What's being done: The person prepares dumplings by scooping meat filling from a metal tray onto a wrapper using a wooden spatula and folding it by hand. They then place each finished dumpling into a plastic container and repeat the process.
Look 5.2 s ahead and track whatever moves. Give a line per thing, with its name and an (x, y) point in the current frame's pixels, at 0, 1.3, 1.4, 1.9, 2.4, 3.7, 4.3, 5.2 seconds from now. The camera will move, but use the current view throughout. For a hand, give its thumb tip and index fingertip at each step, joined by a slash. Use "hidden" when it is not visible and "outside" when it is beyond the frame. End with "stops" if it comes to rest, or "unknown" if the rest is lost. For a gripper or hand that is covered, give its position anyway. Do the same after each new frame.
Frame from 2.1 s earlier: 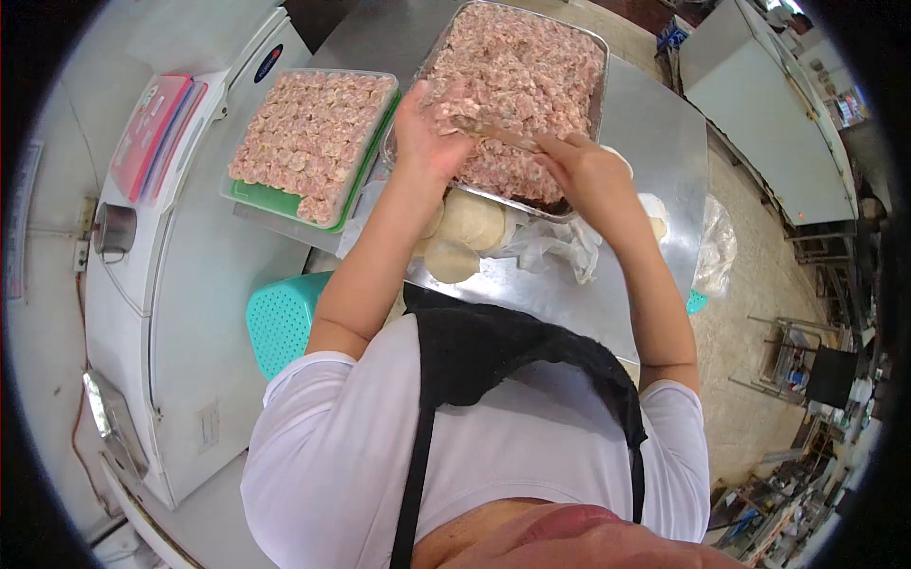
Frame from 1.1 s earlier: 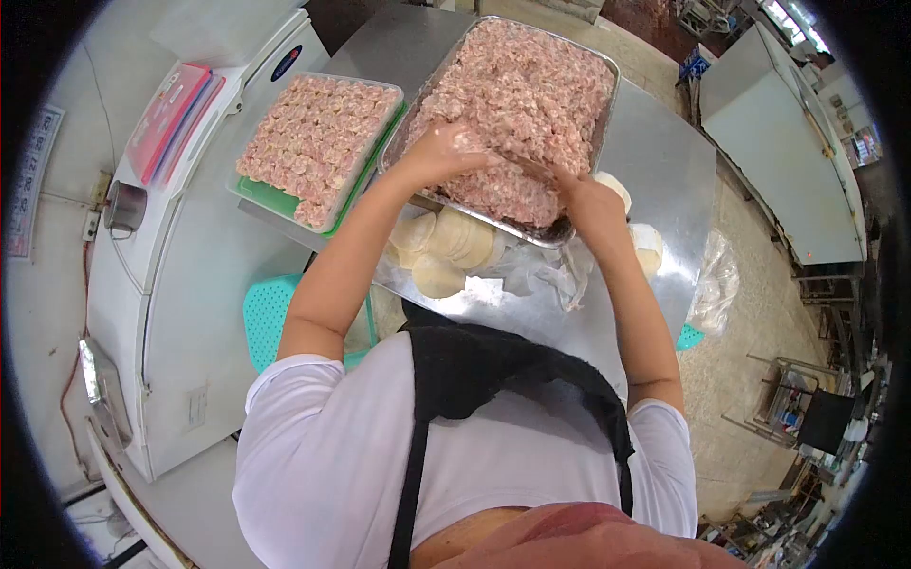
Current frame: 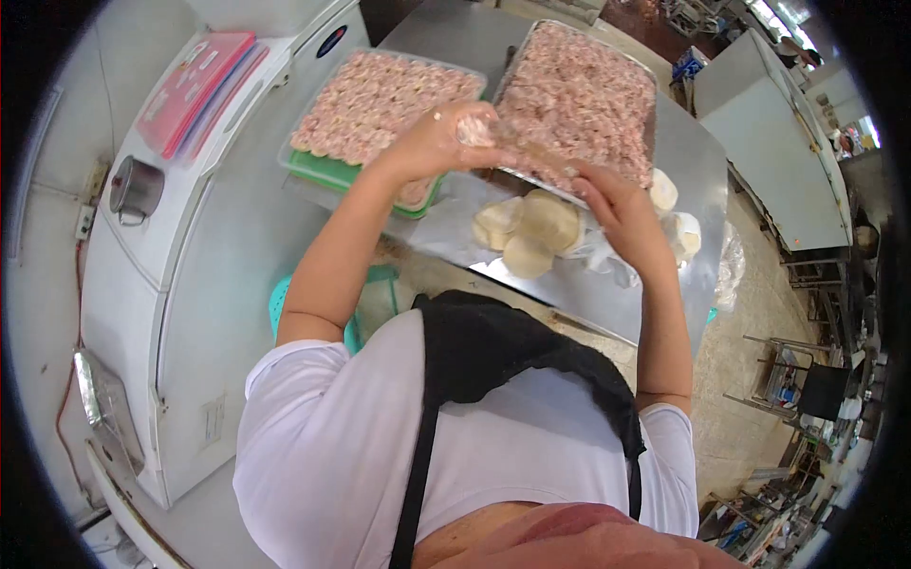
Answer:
wooden spatula: (544, 155) (635, 201) (641, 199) (660, 208) (649, 202) (633, 184) (610, 180) (599, 174)
meat dumpling in round wrapper: (475, 131) (365, 168) (363, 171) (380, 171) stops
meat dumpling in round wrapper: hidden hidden hidden hidden hidden hidden (537, 259) (525, 206)
left hand: (505, 162)/(492, 132) (362, 176)/(375, 141) (361, 177)/(374, 144) (369, 170)/(363, 142) (468, 171)/(466, 165) (556, 143)/(568, 132) (534, 261)/(545, 246) (522, 193)/(521, 197)
right hand: (582, 185)/(578, 167) (643, 228)/(632, 220) (651, 226)/(640, 217) (671, 234)/(660, 226) (668, 222)/(656, 214) (617, 220)/(618, 218) (637, 200)/(636, 201) (621, 178)/(628, 182)

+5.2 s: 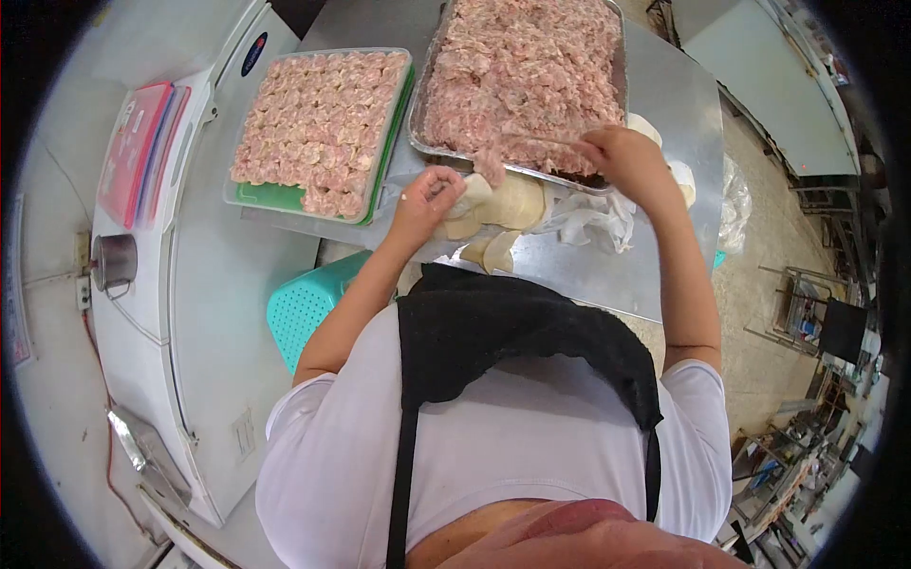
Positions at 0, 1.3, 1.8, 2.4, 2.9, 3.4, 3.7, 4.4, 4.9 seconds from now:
wooden spatula: (552, 141) (633, 172) (575, 174) (496, 177) (577, 131) (569, 127) (562, 138) (530, 120) (552, 132)
meat dumpling in round wrapper: (470, 195) (506, 250) (469, 220) (433, 180) (453, 201) (457, 197) (468, 140) (430, 84) (442, 87)
left hand: (463, 182)/(465, 184) (501, 250)/(505, 237) (484, 224)/(483, 207) (440, 178)/(434, 149) (464, 191)/(464, 178) (467, 179)/(457, 174) (487, 126)/(485, 117) (440, 93)/(437, 81) (419, 61)/(445, 56)
right hand: (579, 142)/(591, 144) (635, 201)/(634, 197) (602, 175)/(606, 178) (534, 186)/(529, 180) (609, 133)/(620, 139) (576, 126)/(588, 132) (567, 138)/(581, 149) (537, 122)/(550, 125) (553, 114)/(539, 136)

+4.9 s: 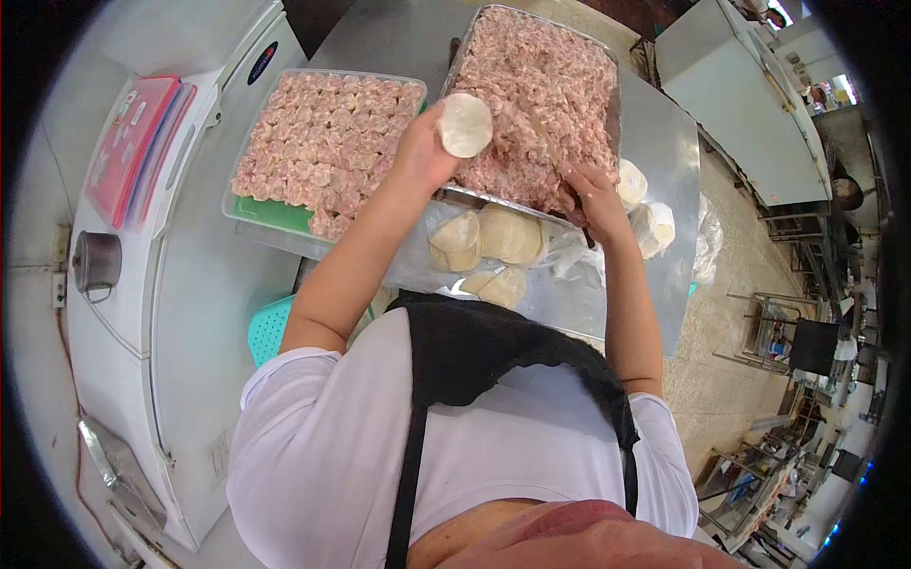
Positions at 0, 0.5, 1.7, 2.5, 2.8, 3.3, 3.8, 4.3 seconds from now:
wooden spatula: (562, 178) (551, 143) (521, 142) (577, 165) (579, 172) (599, 177) (585, 161) (579, 167)
meat dumpling in round wrapper: (464, 125) (461, 138) (498, 122) (519, 152) (541, 153) (569, 164) (520, 151) (531, 156)
left hand: (446, 98)/(470, 96) (453, 117)/(463, 105) (437, 93)/(491, 85) (498, 113)/(513, 102) (510, 103)/(536, 115) (581, 165)/(589, 115) (541, 168)/(524, 149) (551, 183)/(528, 137)
right hand: (565, 162)/(550, 181) (576, 159)/(578, 156) (542, 168)/(537, 158) (605, 196)/(601, 190) (611, 202)/(609, 187) (636, 212)/(619, 204) (615, 195)/(612, 166) (609, 193)/(604, 172)

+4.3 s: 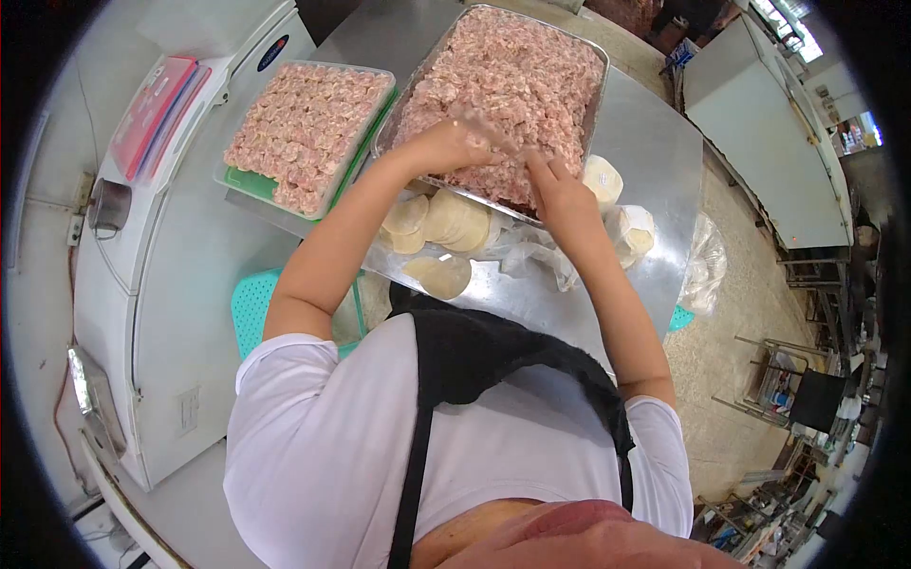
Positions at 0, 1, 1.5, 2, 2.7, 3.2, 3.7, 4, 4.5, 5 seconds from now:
wooden spatula: (507, 144) (564, 148) (538, 118) (467, 124) (561, 155) (507, 211) (448, 232) (444, 244) (459, 186) (534, 155)
meat dumpling in round wrapper: (474, 139) (444, 99) (444, 100) (450, 114) (394, 116) (246, 165) (271, 183) stops
left hand: (488, 166)/(477, 122) (399, 61)/(466, 85) (464, 110)/(454, 75) (469, 133)/(473, 108) (359, 86)/(422, 100) (243, 166)/(242, 139) (267, 188)/(263, 147) (262, 183)/(268, 151) (251, 179)/(257, 150) (436, 225)/(448, 202)
right hand: (541, 173)/(538, 151) (575, 165)/(567, 156) (561, 146)/(559, 131) (519, 144)/(524, 129) (586, 200)/(582, 185) (505, 246)/(498, 233) (444, 263)/(443, 252) (445, 274)/(440, 266) (481, 214)/(474, 231) (549, 160)/(564, 168)

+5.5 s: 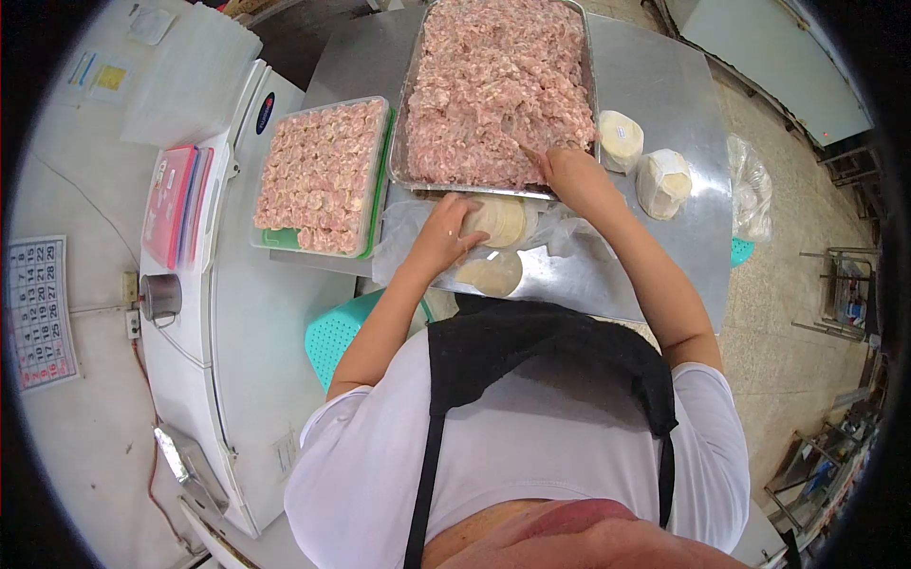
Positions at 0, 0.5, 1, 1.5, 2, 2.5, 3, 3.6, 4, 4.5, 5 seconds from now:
wooden spatula: (531, 154) (468, 136) (506, 140) (495, 142) (485, 139) (465, 112) (462, 129) (481, 120) (527, 136) (478, 130) (478, 124)
meat dumpling in round wrapper: (473, 222) (430, 214) (455, 212) (429, 186) (398, 126) (414, 99) (408, 120) (440, 122) (381, 136) (443, 125) (430, 130)
left hand: (483, 221)/(476, 207) (424, 193)/(426, 188) (437, 193)/(441, 199) (399, 143)/(419, 142) (378, 115)/(397, 96) (345, 87)/(417, 65) (355, 92)/(408, 83) (469, 133)/(461, 94) (407, 131)/(391, 122) (473, 146)/(471, 109) (463, 144)/(459, 126)
right hand: (539, 151)/(555, 165) (487, 140)/(497, 146) (529, 144)/(547, 152) (504, 142)/(510, 157) (490, 126)/(477, 150) (478, 131)/(479, 120) (502, 142)/(494, 123) (532, 134)/(530, 126) (550, 142)/(567, 146) (520, 130)/(517, 123) (520, 136)/(516, 121)

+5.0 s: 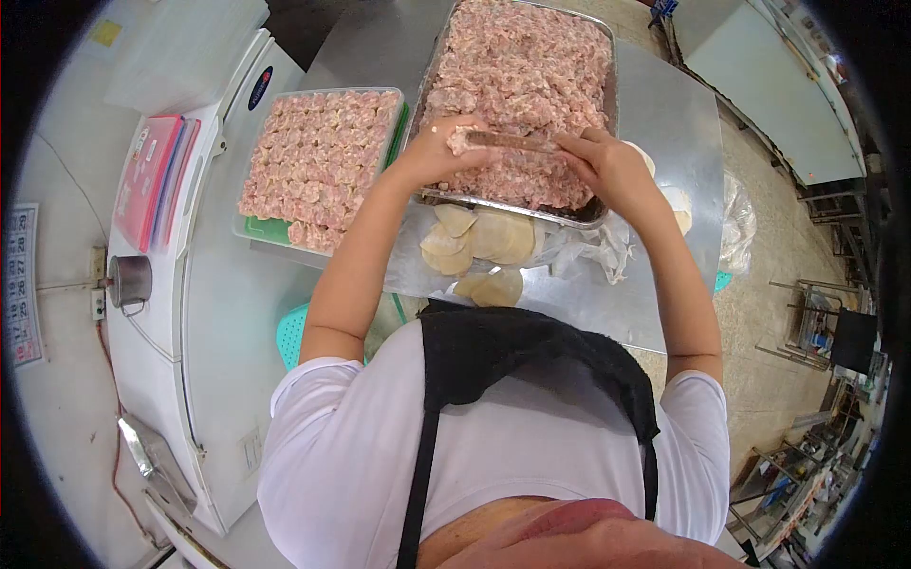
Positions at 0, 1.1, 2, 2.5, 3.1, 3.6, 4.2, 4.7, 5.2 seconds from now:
wooden spatula: (515, 142) (540, 161) (409, 170) (426, 185) (472, 171) (588, 143) (556, 177) (542, 195) (586, 176)
meat dumpling in round wrapper: (463, 139) (408, 157) (261, 225) (276, 232) stops
left hand: (495, 160)/(491, 139) (431, 183)/(423, 134) (262, 234)/(255, 204) (268, 227)/(268, 197) (261, 222)/(261, 209) (482, 231)/(487, 205) (446, 222)/(444, 207) (481, 219)/(485, 209) (453, 225)/(460, 213)
right hand: (558, 163)/(553, 146) (569, 172)/(573, 159) (430, 208)/(432, 191) (437, 225)/(442, 205) (511, 198)/(511, 210) (611, 154)/(622, 156) (570, 181)/(580, 194) (555, 196)/(553, 220) (595, 171)/(581, 185)

